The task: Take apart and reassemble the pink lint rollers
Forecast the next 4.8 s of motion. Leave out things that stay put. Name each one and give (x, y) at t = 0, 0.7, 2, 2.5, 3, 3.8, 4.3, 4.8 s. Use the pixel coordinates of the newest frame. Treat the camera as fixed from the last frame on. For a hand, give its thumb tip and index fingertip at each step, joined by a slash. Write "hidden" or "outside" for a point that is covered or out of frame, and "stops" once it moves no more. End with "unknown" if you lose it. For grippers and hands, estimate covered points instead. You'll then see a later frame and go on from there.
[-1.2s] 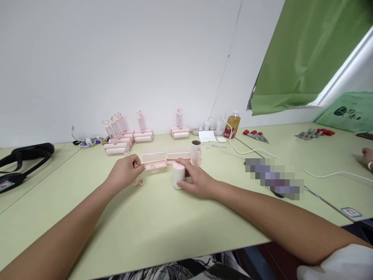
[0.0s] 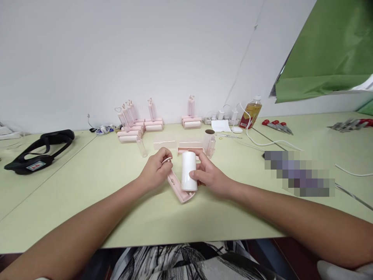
white lint roll: (189, 171) (186, 180) (190, 173) (190, 168) stops
pink roller frame: (179, 189) (179, 194) (188, 186) (187, 181) (186, 181) (186, 176) stops
left hand: (169, 163)/(169, 161) (176, 168)/(178, 164) (181, 182)/(183, 168) (181, 163)/(177, 169) (180, 168)/(178, 168) (181, 167)/(176, 168) (185, 166)/(176, 167) (184, 165)/(176, 165)
right hand: (189, 174)/(186, 153) (191, 190)/(180, 159) (193, 181)/(179, 163) (193, 178)/(180, 162) (192, 179)/(179, 163) (192, 175)/(180, 161) (188, 179)/(181, 161) (188, 178)/(182, 162)

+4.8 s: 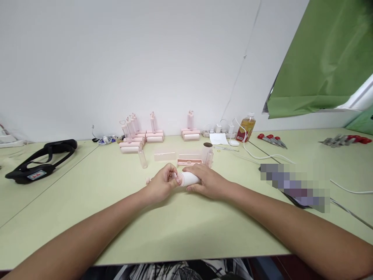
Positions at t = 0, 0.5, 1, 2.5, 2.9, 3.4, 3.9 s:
white lint roll: (189, 179) (190, 177) (188, 178) (188, 179) (196, 169) (187, 182) (187, 182)
pink roller frame: (185, 187) (186, 185) (186, 187) (186, 187) (191, 174) (186, 190) (185, 190)
left hand: (184, 177)/(176, 177) (183, 186)/(179, 169) (185, 184)/(183, 172) (183, 186)/(182, 169) (159, 163)/(158, 163) (157, 181)/(158, 182) (143, 158)/(144, 150)
right hand: (187, 190)/(182, 173) (185, 188)/(183, 171) (185, 187)/(183, 171) (187, 190)/(180, 173) (193, 175)/(188, 161) (189, 186)/(184, 174) (189, 184)/(184, 174)

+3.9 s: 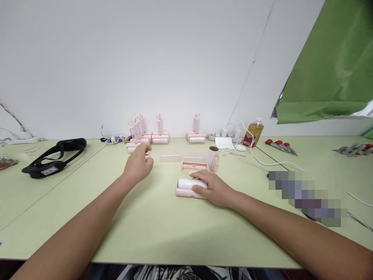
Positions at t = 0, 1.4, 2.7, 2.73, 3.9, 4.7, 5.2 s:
white lint roll: (192, 184) (190, 184) (190, 184) (190, 184) (195, 184) (178, 168) (182, 169)
pink roller frame: (190, 193) (191, 195) (191, 195) (191, 195) (195, 193) (183, 175) (186, 178)
translucent pink handle: (148, 155) (191, 179) (198, 193) (198, 193) (205, 171) (209, 187) (202, 190)
pink cap with heart-shaped loop: hidden (168, 165) (184, 190) (184, 191) (193, 160) (221, 203) hidden
left hand: (149, 158)/(151, 151) (172, 163)/(173, 171) (187, 196)/(176, 201) (188, 197)/(176, 203) (191, 197)/(194, 182) (182, 176)/(180, 174) (186, 176)/(185, 178)
right hand: (194, 187)/(189, 177) (203, 179)/(199, 175) (195, 200)/(196, 195) (195, 201)/(195, 195) (207, 176)/(206, 170) (202, 177)/(199, 175) (194, 190)/(192, 192)

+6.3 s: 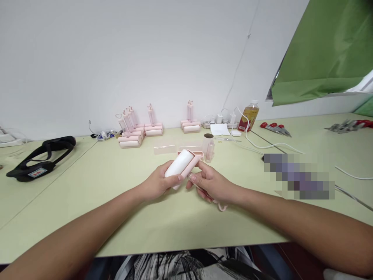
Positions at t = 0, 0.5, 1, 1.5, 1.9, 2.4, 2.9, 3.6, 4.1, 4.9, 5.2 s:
white lint roll: (179, 164) (176, 160) (167, 168) (168, 164) (170, 159) (160, 154) (191, 129) (193, 133) stops
pink roller frame: (186, 170) (184, 166) (174, 171) (175, 168) (177, 163) (164, 149) (191, 125) (193, 129) stops
translucent pink handle: (202, 189) (197, 185) (191, 182) (191, 179) (191, 175) (176, 140) (190, 113) (192, 116) stops
pink cap with heart-shaped loop: (221, 205) (212, 202) (209, 195) (208, 193) (208, 191) (197, 132) (192, 104) (194, 107) stops
translucent roller cover: (165, 150) (165, 150) (165, 150) (158, 150) (170, 158) (158, 155) (190, 130) (193, 134) stops
white lint roll: (208, 145) (208, 145) (208, 145) (208, 145) (208, 145) (208, 145) (208, 145) (208, 145) (201, 111) (182, 189) (175, 178)
left hand: (185, 177)/(186, 170) (180, 171)/(179, 160) (159, 158)/(158, 146) (159, 150)/(159, 147) (173, 165)/(175, 153) (151, 144)/(170, 150) (170, 158)/(172, 162) (173, 165)/(173, 166) (171, 161)/(172, 163) (183, 197)/(187, 182) (176, 188)/(180, 166)
right hand: (189, 175)/(187, 169) (186, 177)/(186, 180) (184, 181)/(191, 188) (185, 179)/(189, 184) (186, 175)/(190, 180) (189, 137)/(191, 134) (192, 110)/(194, 106) (201, 131)/(203, 129) (212, 106)/(211, 102) (197, 166)/(193, 167) (198, 172)/(192, 168)

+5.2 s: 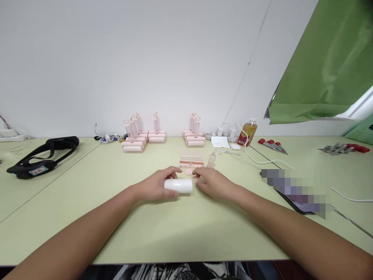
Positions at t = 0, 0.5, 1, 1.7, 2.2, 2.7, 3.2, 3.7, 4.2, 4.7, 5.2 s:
white lint roll: (178, 186) (173, 180) (180, 185) (185, 188) (183, 187) (179, 184) (176, 188) (175, 180) (181, 184) (180, 179) (168, 164)
round pink end cap: (196, 176) (195, 182) (193, 169) (185, 178) (183, 177) (176, 172) (163, 188) hidden hidden hidden hidden
round pink end cap: (189, 171) (189, 171) (189, 171) (189, 171) (189, 171) (189, 171) (192, 176) (195, 180) (190, 178) (186, 170) (171, 154)
left hand: (178, 196)/(182, 174) (174, 176)/(171, 158) (186, 192)/(183, 173) (190, 196)/(190, 181) (189, 194)/(188, 175) (183, 185)/(181, 171) (174, 199)/(177, 184) (170, 191)/(171, 182) (176, 199)/(178, 188) (179, 194)/(184, 180) (175, 173)/(171, 158)
right hand: (199, 182)/(193, 177) (196, 186)/(194, 185) (194, 177)/(198, 176) (188, 192)/(184, 179) (196, 189)/(197, 164) (192, 182)/(185, 171) (191, 183)/(190, 181) (195, 184)/(198, 184) (190, 185)/(193, 184) (194, 187)/(195, 166) (196, 181)/(192, 168)

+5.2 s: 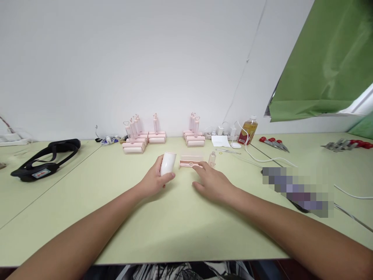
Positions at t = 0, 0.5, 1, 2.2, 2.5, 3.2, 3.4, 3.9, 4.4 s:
white lint roll: (168, 165) (168, 166) (163, 163) (177, 179) (177, 179) (175, 178) (174, 175) (170, 165) (175, 167)
round pink end cap: (170, 154) (171, 155) (164, 149) (183, 164) (183, 164) (182, 164) (181, 162) (170, 150) (175, 151)
pink roller frame: (192, 164) (192, 164) (181, 183) (182, 196) (182, 195) (181, 193) (180, 191) (179, 198) (179, 198)
left hand: (174, 173)/(171, 158) (175, 174)/(172, 163) (168, 160)/(165, 163) (183, 178)/(179, 178) (183, 180)/(179, 180) (180, 179)/(176, 177) (180, 176)/(176, 175) (175, 160)/(172, 167) (180, 164)/(178, 171)
right hand: (196, 181)/(192, 168) (197, 182)/(199, 172) (194, 184)/(195, 184) (191, 179)/(188, 183) (191, 178)/(187, 180) (191, 177)/(187, 176) (192, 178)/(186, 175) (178, 190)/(184, 184) (179, 184)/(185, 186)

